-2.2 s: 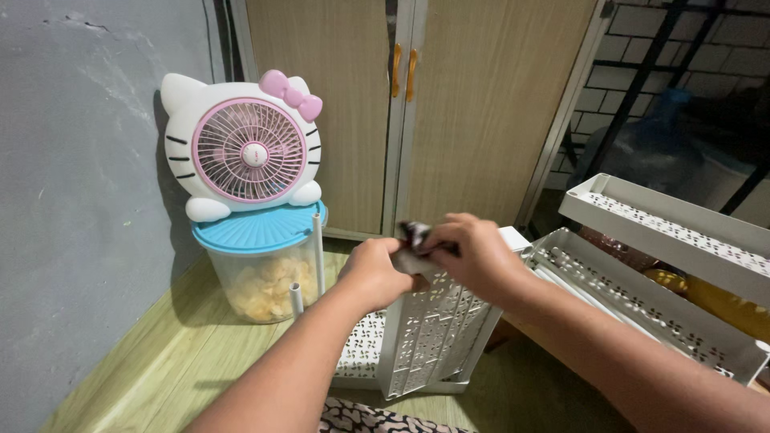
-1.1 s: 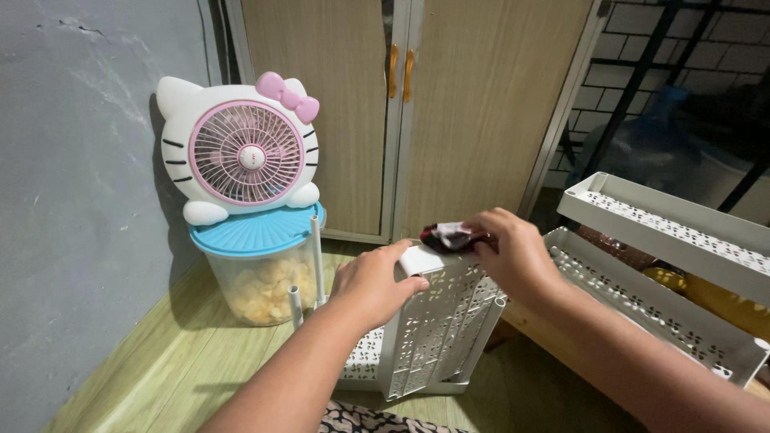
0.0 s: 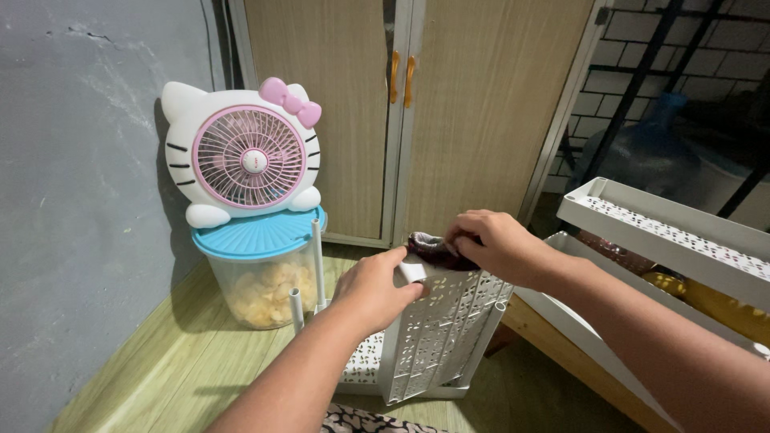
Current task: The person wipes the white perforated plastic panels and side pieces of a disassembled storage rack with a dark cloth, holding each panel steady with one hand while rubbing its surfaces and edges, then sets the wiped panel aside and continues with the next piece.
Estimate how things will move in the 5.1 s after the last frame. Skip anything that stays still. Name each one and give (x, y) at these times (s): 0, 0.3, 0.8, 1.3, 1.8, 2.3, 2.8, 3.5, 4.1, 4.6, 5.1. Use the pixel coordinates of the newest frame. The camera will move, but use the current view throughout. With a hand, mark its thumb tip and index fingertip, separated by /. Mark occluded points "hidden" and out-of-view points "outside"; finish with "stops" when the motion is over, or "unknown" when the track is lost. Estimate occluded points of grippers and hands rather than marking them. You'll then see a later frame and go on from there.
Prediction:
red and black striped cloth: (439, 251) (457, 262) (482, 199) (506, 234) (495, 256) (453, 244) (461, 255) (468, 262) (463, 268) (462, 269) (431, 277)
left hand: (419, 291)/(401, 248) (423, 292)/(404, 248) (423, 293)/(408, 250) (423, 293)/(403, 249) (423, 294)/(411, 257) (430, 260)/(435, 258) (429, 266)/(439, 268) (411, 225)/(444, 264) (431, 259)/(446, 260) (436, 250)/(439, 274) (419, 242)/(432, 261)
right hand: (458, 244)/(453, 243) (459, 233)/(452, 226) (516, 138)/(504, 149) (499, 188)/(494, 192) (503, 207)/(497, 211) (489, 202)/(465, 201) (496, 215)/(484, 221) (492, 204)/(474, 206) (448, 201)/(432, 220) (452, 246)/(447, 208) (445, 290)/(427, 271)

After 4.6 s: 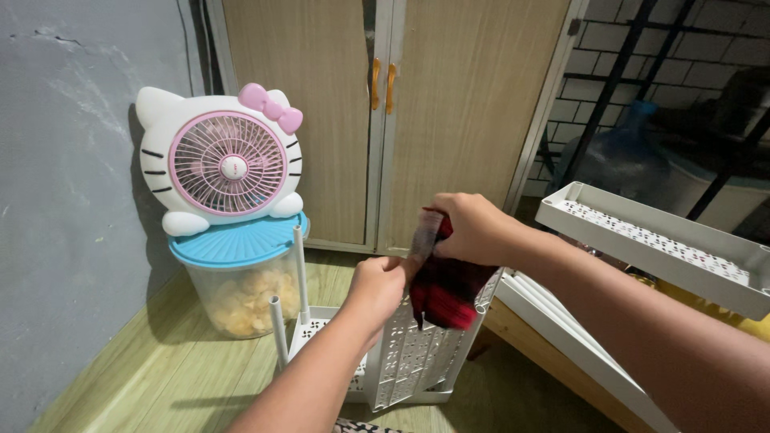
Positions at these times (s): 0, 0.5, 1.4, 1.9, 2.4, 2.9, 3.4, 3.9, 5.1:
red and black striped cloth: (445, 274) (415, 283) (431, 277) (464, 261) (419, 263) (439, 256) (477, 248) (439, 256) (404, 266)
left hand: (419, 256)/(422, 280) (403, 248)/(415, 266) (409, 265)/(424, 270) (423, 289)/(405, 254) (416, 288)/(409, 266) (417, 291)/(409, 267) (415, 297)/(407, 272) (416, 293)/(402, 257) (412, 292)/(401, 257)
right hand: (435, 252)/(430, 214) (428, 296)/(409, 277) (448, 254)/(425, 245) (470, 247)/(470, 239) (446, 284)/(420, 260) (447, 272)/(437, 248) (487, 251)/(475, 246) (446, 263)/(439, 255) (424, 280)/(408, 272)

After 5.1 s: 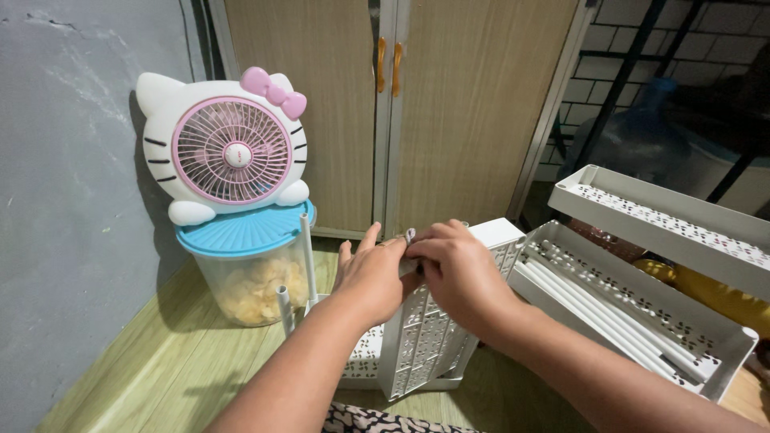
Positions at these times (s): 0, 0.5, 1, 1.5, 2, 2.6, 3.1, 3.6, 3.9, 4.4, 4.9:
white perforated rack tray: (433, 320) (438, 308) (441, 308) (440, 313) (434, 319) (426, 286) (406, 227) (425, 286) (416, 277) (421, 249) (441, 247)
red and black striped cloth: (411, 250) (467, 227) (491, 223) (447, 234) (416, 254) (520, 240) (499, 178) (448, 236) (392, 230) (444, 200) (397, 207)
left hand: (419, 277)/(408, 242) (424, 276)/(406, 240) (426, 277)/(408, 239) (427, 281)/(409, 243) (426, 281)/(413, 254) (396, 253)/(394, 223) (322, 222)/(328, 186) (397, 277)/(381, 233) (370, 269)/(361, 234) (381, 257)/(351, 229) (396, 251)/(370, 223)
right hand: (432, 265)/(415, 257) (480, 235)/(464, 229) (504, 228)/(487, 226) (462, 244)/(446, 236) (440, 267)/(421, 262) (527, 233)/(507, 219) (474, 211)/(463, 184) (447, 271)/(430, 229) (404, 242)/(385, 214) (459, 217)/(441, 199) (420, 220)/(395, 205)

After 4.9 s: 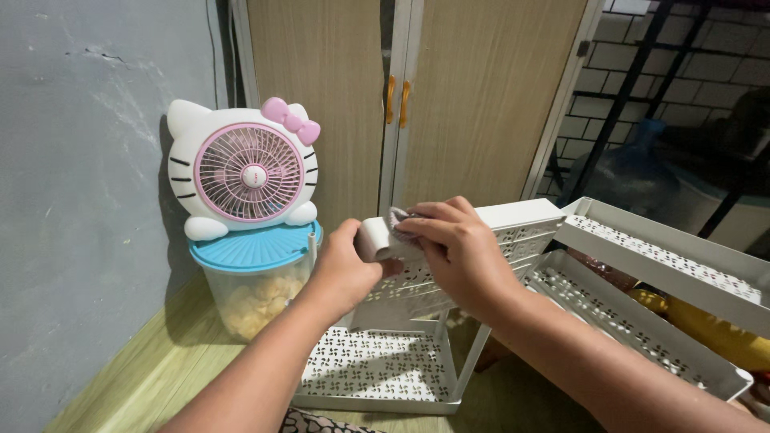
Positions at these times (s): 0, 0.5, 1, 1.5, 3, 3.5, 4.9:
white perforated rack tray: (443, 265) (474, 261) (474, 259) (464, 261) (472, 262) stops
red and black striped cloth: (403, 226) (410, 230) (415, 228) (448, 217) (455, 217) (447, 215) (452, 210)
left hand: (401, 267)/(376, 240) (423, 270)/(401, 245) (415, 278)/(394, 248) (418, 269)/(396, 241) (438, 266)/(410, 237) (441, 261)/(410, 238) (449, 255)/(418, 237)
right hand: (424, 239)/(401, 224) (426, 244)/(415, 230) (429, 244)/(418, 230) (459, 229)/(448, 216) (468, 229)/(456, 216) (458, 226)/(444, 212) (462, 219)/(449, 206)

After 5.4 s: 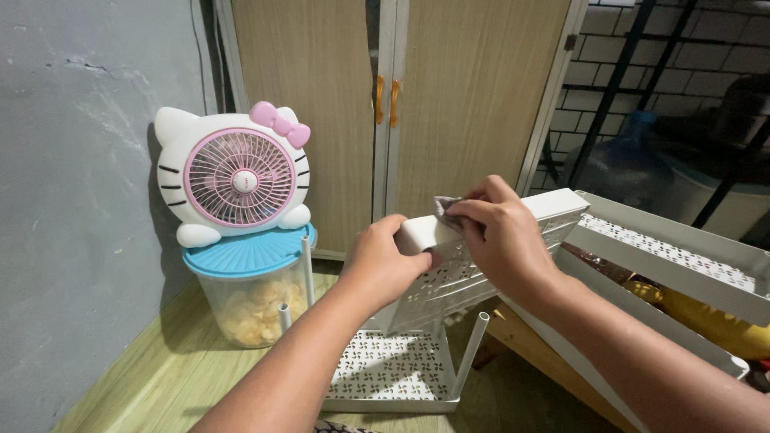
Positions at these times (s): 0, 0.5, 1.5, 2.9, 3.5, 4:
red and black striped cloth: (449, 210) (487, 209) (469, 216) (501, 212) (505, 205) (488, 211)
left hand: (437, 257)/(411, 225) (428, 263)/(410, 236) (415, 266)/(397, 243) (416, 270)/(401, 244) (421, 270)/(405, 247) (422, 270)/(405, 242)
right hand: (461, 221)/(446, 210) (498, 216)/(486, 207) (490, 230)/(478, 223) (516, 222)/(505, 217) (512, 228)/(504, 216) (487, 244)/(488, 221)

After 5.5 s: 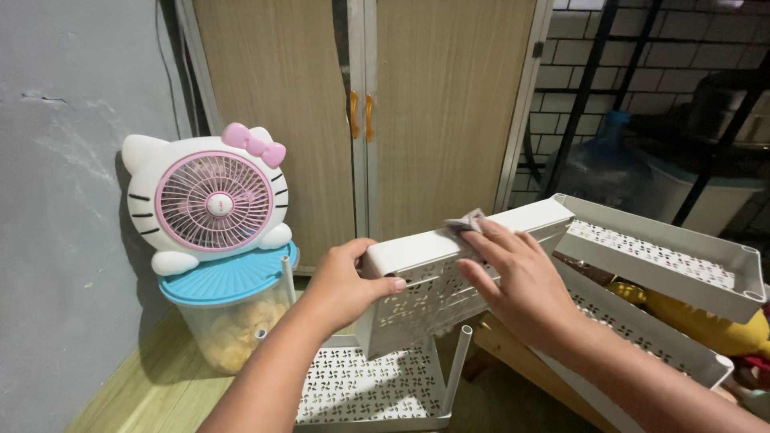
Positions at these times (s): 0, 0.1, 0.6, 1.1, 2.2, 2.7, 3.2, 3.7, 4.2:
red and black striped cloth: (466, 225) (467, 225) (503, 209) (526, 201) (495, 212) (527, 210) (473, 218) (512, 206) (526, 208)
left hand: (402, 287)/(386, 263) (403, 287)/(386, 260) (403, 286)/(386, 261) (404, 288)/(388, 262) (408, 287)/(391, 259) (410, 291)/(392, 263) (413, 290)/(396, 260) (409, 281)/(394, 247) (367, 275)/(360, 239)
right hand: (464, 267)/(469, 233) (471, 261)/(468, 231) (497, 237)/(497, 220) (522, 226)/(525, 207) (498, 243)/(496, 230) (540, 213)/(530, 210) (487, 235)/(472, 223) (524, 221)/(511, 210) (545, 220)/(531, 208)

